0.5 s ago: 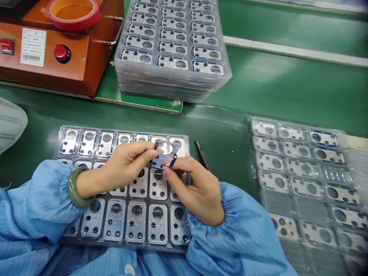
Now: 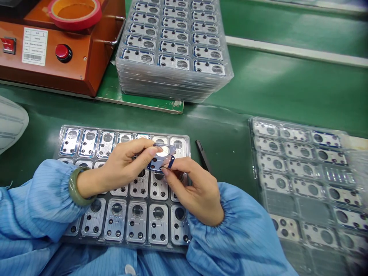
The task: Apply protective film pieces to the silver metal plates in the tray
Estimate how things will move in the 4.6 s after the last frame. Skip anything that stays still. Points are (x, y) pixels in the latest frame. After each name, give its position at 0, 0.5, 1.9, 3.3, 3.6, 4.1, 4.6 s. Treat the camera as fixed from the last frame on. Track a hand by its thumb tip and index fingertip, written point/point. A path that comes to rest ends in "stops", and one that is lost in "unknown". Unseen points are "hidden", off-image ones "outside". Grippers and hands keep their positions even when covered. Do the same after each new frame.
silver metal plate: (162, 158) (160, 159) (158, 162) (165, 180) (164, 171) (159, 177) (166, 180)
left hand: (156, 150)/(159, 156) (153, 152)/(159, 156) (151, 146)/(150, 156) (161, 163)/(154, 176) (159, 158)/(152, 172) (161, 160)/(157, 166) (161, 163)/(157, 167)
right hand: (167, 170)/(166, 172) (164, 172)/(163, 174) (171, 179)/(169, 162) (173, 165)/(171, 177) (168, 170)/(167, 170) (163, 175)/(163, 175) (166, 174)/(164, 176)

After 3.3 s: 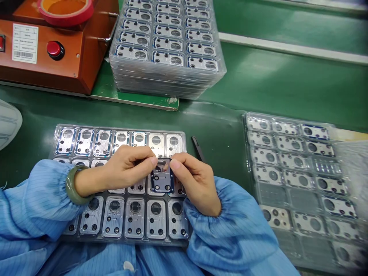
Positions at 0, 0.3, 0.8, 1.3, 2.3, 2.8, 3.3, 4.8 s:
silver metal plate: (162, 176) (161, 167) (156, 173) (163, 176) (163, 176) (160, 149) (162, 144) (153, 142)
white roll of film backing strip: (7, 124) (7, 124) (7, 124) (7, 124) (7, 124) (7, 124) (7, 124) outside
left hand: (157, 159)/(150, 172) (155, 154)/(148, 168) (157, 155)/(153, 162) (157, 158)/(153, 163) (155, 171)/(152, 168) (154, 143)/(147, 144) (152, 141)/(148, 131) outside/(20, 192)
right hand: (169, 161)/(168, 172) (165, 165)/(163, 166) (159, 170)/(159, 170) (162, 170)/(161, 172) (161, 171)/(160, 172) (169, 156)/(173, 167) (169, 149)/(172, 161) (166, 147)/(172, 147)

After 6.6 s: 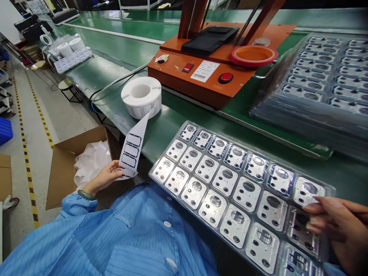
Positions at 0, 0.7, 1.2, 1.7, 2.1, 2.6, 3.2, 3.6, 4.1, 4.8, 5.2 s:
dark blue U-shaped film piece: hidden (118, 175) (294, 190) (351, 222) outside outside (334, 207) (333, 207) (331, 207) (330, 206) (328, 205)
left hand: (123, 173)/(123, 165) (115, 172)/(132, 144) (299, 201)/(333, 188) (365, 207)/(346, 195) outside/(348, 206) (363, 215)/(333, 210) (317, 207)/(310, 210) (314, 206)/(311, 210) (313, 206)/(310, 209) (315, 205)/(307, 208) (309, 207)/(308, 209)

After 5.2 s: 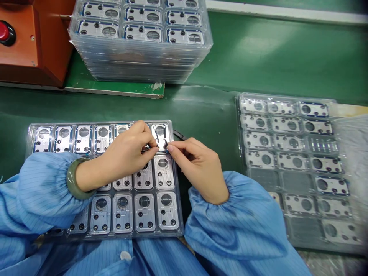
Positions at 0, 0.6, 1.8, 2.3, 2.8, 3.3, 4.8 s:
silver metal plate: (160, 136) (160, 136) (176, 127) (166, 133) (164, 136) (162, 138) (157, 145)
dark blue U-shaped film piece: (161, 137) (161, 137) (178, 128) (166, 135) (164, 137) (162, 139) (157, 147)
left hand: (153, 147)/(153, 149) (152, 145)/(152, 147) (158, 144)/(160, 129) (163, 143)/(156, 148) (161, 140)/(153, 147) (155, 135)/(152, 143) (149, 132)/(151, 141)
right hand: (171, 147)/(166, 149) (170, 147)/(166, 147) (181, 146)/(183, 139) (173, 151)/(174, 144) (173, 154)/(173, 148) (170, 156)/(171, 150) (180, 161)/(186, 143)

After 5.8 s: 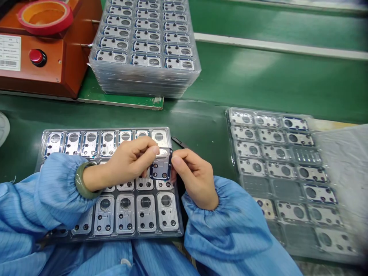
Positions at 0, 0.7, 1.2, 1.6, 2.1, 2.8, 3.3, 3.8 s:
silver metal plate: (162, 163) (163, 161) (157, 165) (161, 165) (163, 163) (162, 144) (160, 141) (157, 141)
dark blue U-shaped film piece: (162, 163) (163, 161) (157, 165) (161, 165) (163, 163) (162, 144) (160, 141) (157, 141)
left hand: (158, 148)/(155, 157) (161, 149)/(161, 153) (157, 156)/(154, 159) (150, 156)/(158, 156) (156, 157)/(159, 154) (155, 133)/(152, 135) (156, 138)/(156, 129) (156, 136)/(158, 132)
right hand: (171, 157)/(171, 168) (166, 161)/(166, 164) (161, 164)/(158, 166) (164, 163)/(161, 163) (165, 161)/(163, 162) (170, 156)/(170, 160) (171, 150)/(169, 149) (165, 151)/(161, 152)

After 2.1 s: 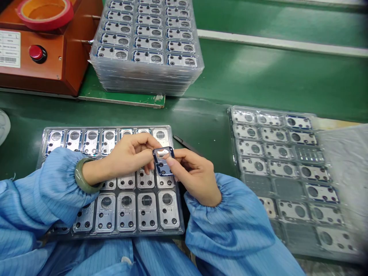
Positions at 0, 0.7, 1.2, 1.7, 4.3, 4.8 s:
silver metal plate: (164, 162) (163, 142) (162, 139) (160, 139) (150, 139) (150, 139)
dark blue U-shaped film piece: (164, 162) (163, 142) (162, 139) (160, 139) (150, 139) (150, 139)
white roll of film backing strip: (3, 126) (3, 126) (3, 126) (3, 126) outside outside
left hand: (158, 156)/(160, 152) (157, 131)/(153, 133) (158, 136)/(157, 127) (157, 135)/(159, 130) outside outside
right hand: (166, 159)/(164, 161) (172, 154)/(172, 159) (172, 148)/(170, 147) (167, 150)/(162, 151) unknown

